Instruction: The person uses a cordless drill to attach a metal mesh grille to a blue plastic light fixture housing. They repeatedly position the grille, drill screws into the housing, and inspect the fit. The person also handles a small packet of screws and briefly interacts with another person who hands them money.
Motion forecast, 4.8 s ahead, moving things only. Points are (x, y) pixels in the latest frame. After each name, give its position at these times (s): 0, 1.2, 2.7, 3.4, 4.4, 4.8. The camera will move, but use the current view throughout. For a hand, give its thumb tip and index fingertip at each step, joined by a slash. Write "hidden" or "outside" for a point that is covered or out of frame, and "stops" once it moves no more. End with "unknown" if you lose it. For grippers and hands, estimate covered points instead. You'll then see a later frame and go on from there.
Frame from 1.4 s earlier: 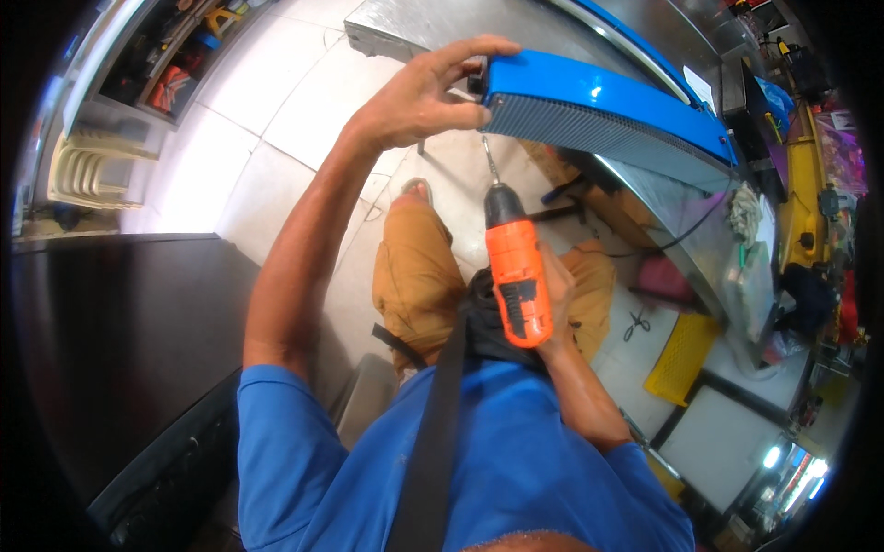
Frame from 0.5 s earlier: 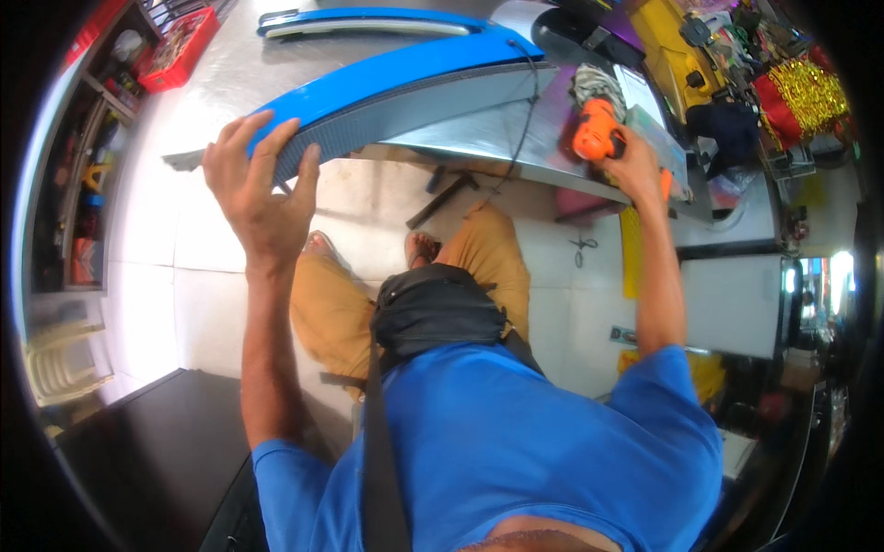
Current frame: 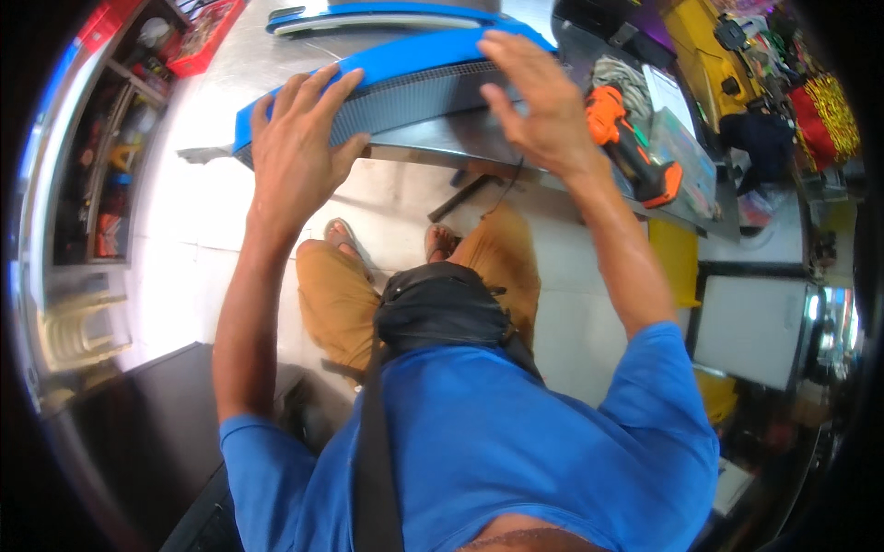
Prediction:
blue housing with hinged arm: (394, 58) (395, 68) (369, 67) (366, 64) (370, 58) (406, 48)
gray ribbed grille panel: (407, 99) (372, 120) (369, 109) (365, 103) stops
left hand: (358, 133)/(355, 70) (373, 99)/(363, 54) (287, 166)/(284, 164) (275, 164)/(295, 171) (242, 122)/(234, 131) (237, 122)/(228, 129)
right hand: (489, 87)/(486, 45) (410, 125)/(426, 83) (405, 111)/(430, 76) (396, 109)/(410, 73) (391, 100)/(402, 71) (378, 98)/(390, 71)

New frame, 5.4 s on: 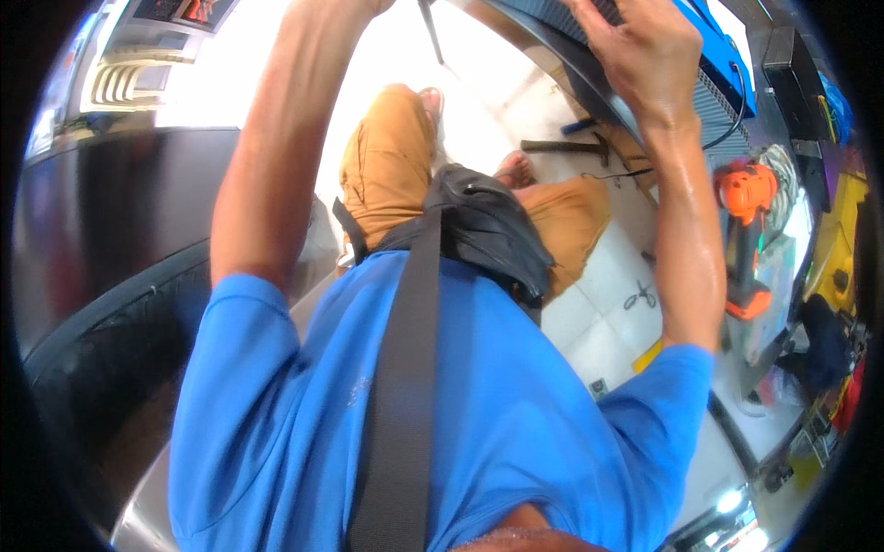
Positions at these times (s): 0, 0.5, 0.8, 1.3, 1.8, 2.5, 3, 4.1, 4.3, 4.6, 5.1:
orange cordless drill: (745, 224) (745, 224) (745, 224) (745, 224) (745, 224) (745, 224) (745, 224) (745, 224) (745, 224) (745, 224) (742, 202)
blue housing with hinged arm: (711, 48) (712, 34) (666, 1) outside outside outside outside outside outside (627, 1) outside
gray ribbed grille panel: (569, 28) (577, 17) (564, 7) outside outside (545, 20) (552, 22) (613, 23) (623, 28) (654, 43) (605, 30)
left hand: outside outside outside outside outside outside outside outside outside outside (484, 27)/outside
right hand: outside (604, 15)/(628, 2) (593, 12)/outside (565, 3)/outside (575, 11)/outside (565, 38)/(614, 35) (577, 37)/(629, 33) outside/(445, 14) outside/(461, 13) (488, 13)/(505, 29) (737, 247)/(766, 218)

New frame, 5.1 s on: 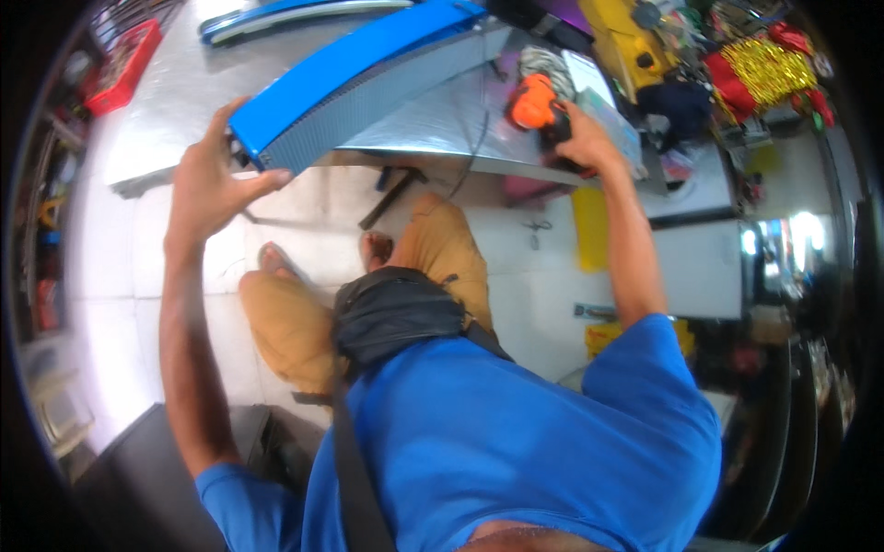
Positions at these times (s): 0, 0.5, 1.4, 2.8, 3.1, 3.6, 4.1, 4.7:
orange cordless drill: (544, 116) (589, 169) (407, 244) (408, 243) (417, 243) (559, 142) (535, 122) (553, 132)
blue housing with hinged arm: (345, 66) (357, 62) (359, 61) (356, 66) (356, 65) (369, 61) stops
gray ribbed grille panel: (373, 99) (389, 98) (392, 99) (390, 99) (389, 102) (388, 107) (388, 107) (378, 122)
left hand: (297, 171)/(257, 98) (303, 167)/(245, 118) (307, 162)/(249, 117) (306, 171)/(251, 114) (282, 173)/(280, 157) (276, 175)/(270, 173) (248, 239)/(260, 236) (321, 214)/(308, 196)
right hand: (568, 146)/(569, 107) (538, 182)/(541, 163) (370, 264)/(372, 251) (371, 273)/(374, 266) (381, 272)/(382, 265) (556, 163)/(572, 130) (545, 123)/(545, 84) (463, 98)/(435, 45)

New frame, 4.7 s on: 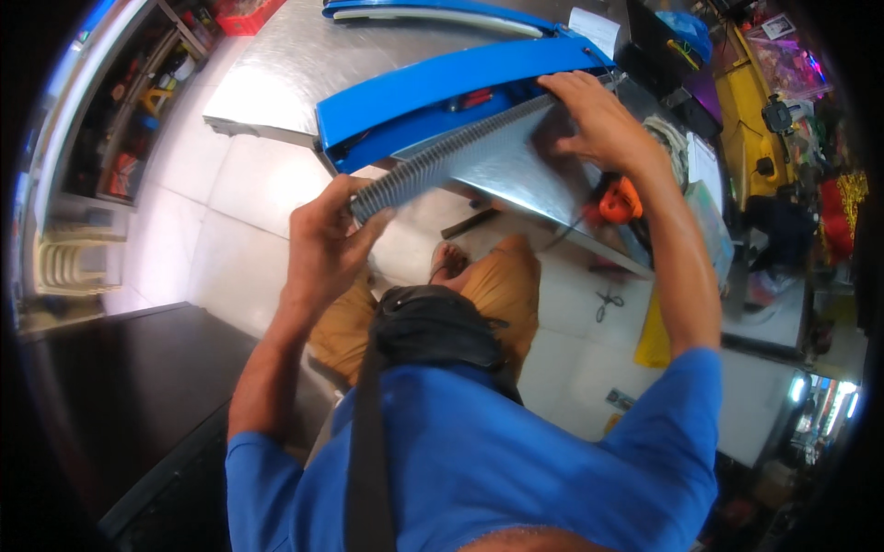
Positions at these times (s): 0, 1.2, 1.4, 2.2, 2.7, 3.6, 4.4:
blue housing with hinged arm: (456, 88) (456, 88) (456, 88) (456, 88) (456, 88) (438, 83) (454, 78)
gray ribbed grille panel: (463, 145) (470, 148) (461, 191) (554, 184) (480, 139) (471, 129) (449, 110)
left hand: (384, 215)/(377, 194) (352, 219)/(347, 198) (367, 271)/(359, 264) (339, 276)/(345, 243) (380, 205)/(389, 171) (380, 192)/(321, 92) (383, 168)/(341, 101)
right hand: (563, 144)/(547, 80) (577, 127)/(568, 98) (561, 146)/(554, 113) (584, 199)/(537, 128) (526, 113)/(497, 130) (530, 94)/(525, 117) (485, 125)/(522, 69)

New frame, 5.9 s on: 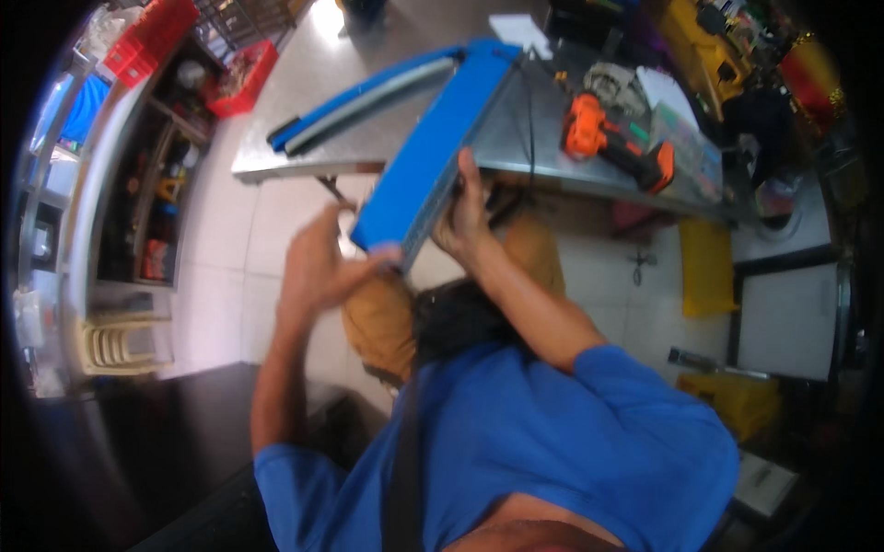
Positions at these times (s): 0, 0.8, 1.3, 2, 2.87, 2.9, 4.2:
blue housing with hinged arm: (431, 145) (422, 168) (437, 108) (430, 128) (427, 132) (426, 133) (304, 225)
gray ribbed grille panel: (447, 179) (430, 192) (467, 113) (456, 150) (457, 146) (456, 146) (316, 233)
left hand: (402, 257)/(346, 209) (511, 104)/(497, 101) (521, 117)/(513, 112) (455, 132)/(438, 73) (434, 207)/(389, 129) (433, 208)/(387, 128) (376, 312)/(322, 246)
right hand: (471, 149)/(417, 148) (457, 153)/(411, 153) (431, 165)/(398, 164) (453, 145)/(407, 149) (435, 162)/(418, 161) (433, 163)/(418, 160) (366, 295)/(345, 208)

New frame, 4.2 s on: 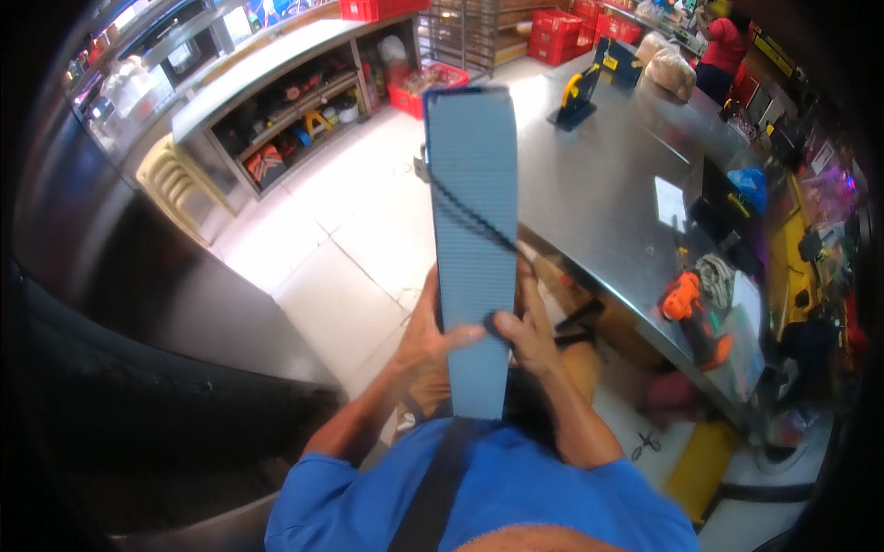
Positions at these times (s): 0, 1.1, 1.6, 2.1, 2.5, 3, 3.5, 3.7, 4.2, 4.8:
blue housing with hinged arm: (467, 235) (489, 252) (490, 261) (520, 233) (497, 197) (536, 222) (529, 249) (523, 245) (534, 208) (540, 204)
gray ribbed grille panel: (475, 246) (450, 259) (452, 262) (484, 228) (524, 218) (548, 257) (533, 280) (527, 275) (548, 228) (553, 226)
left hand: (480, 330)/(459, 259) (495, 335)/(486, 284) (501, 333)/(487, 281) (505, 309)/(483, 246) (520, 289)/(489, 243) (527, 285)/(498, 218) (491, 322)/(467, 257) (486, 308)/(464, 246) (503, 267)/(480, 212) (498, 266)/(489, 210)
right hand: (495, 310)/(502, 245) (471, 308)/(475, 248) (479, 318)/(480, 252) (486, 250)/(509, 191) (517, 213)/(509, 198) (579, 210)/(548, 195) (599, 229)/(551, 209) (578, 235)/(541, 216) (513, 273)/(515, 270) (498, 267)/(501, 266)

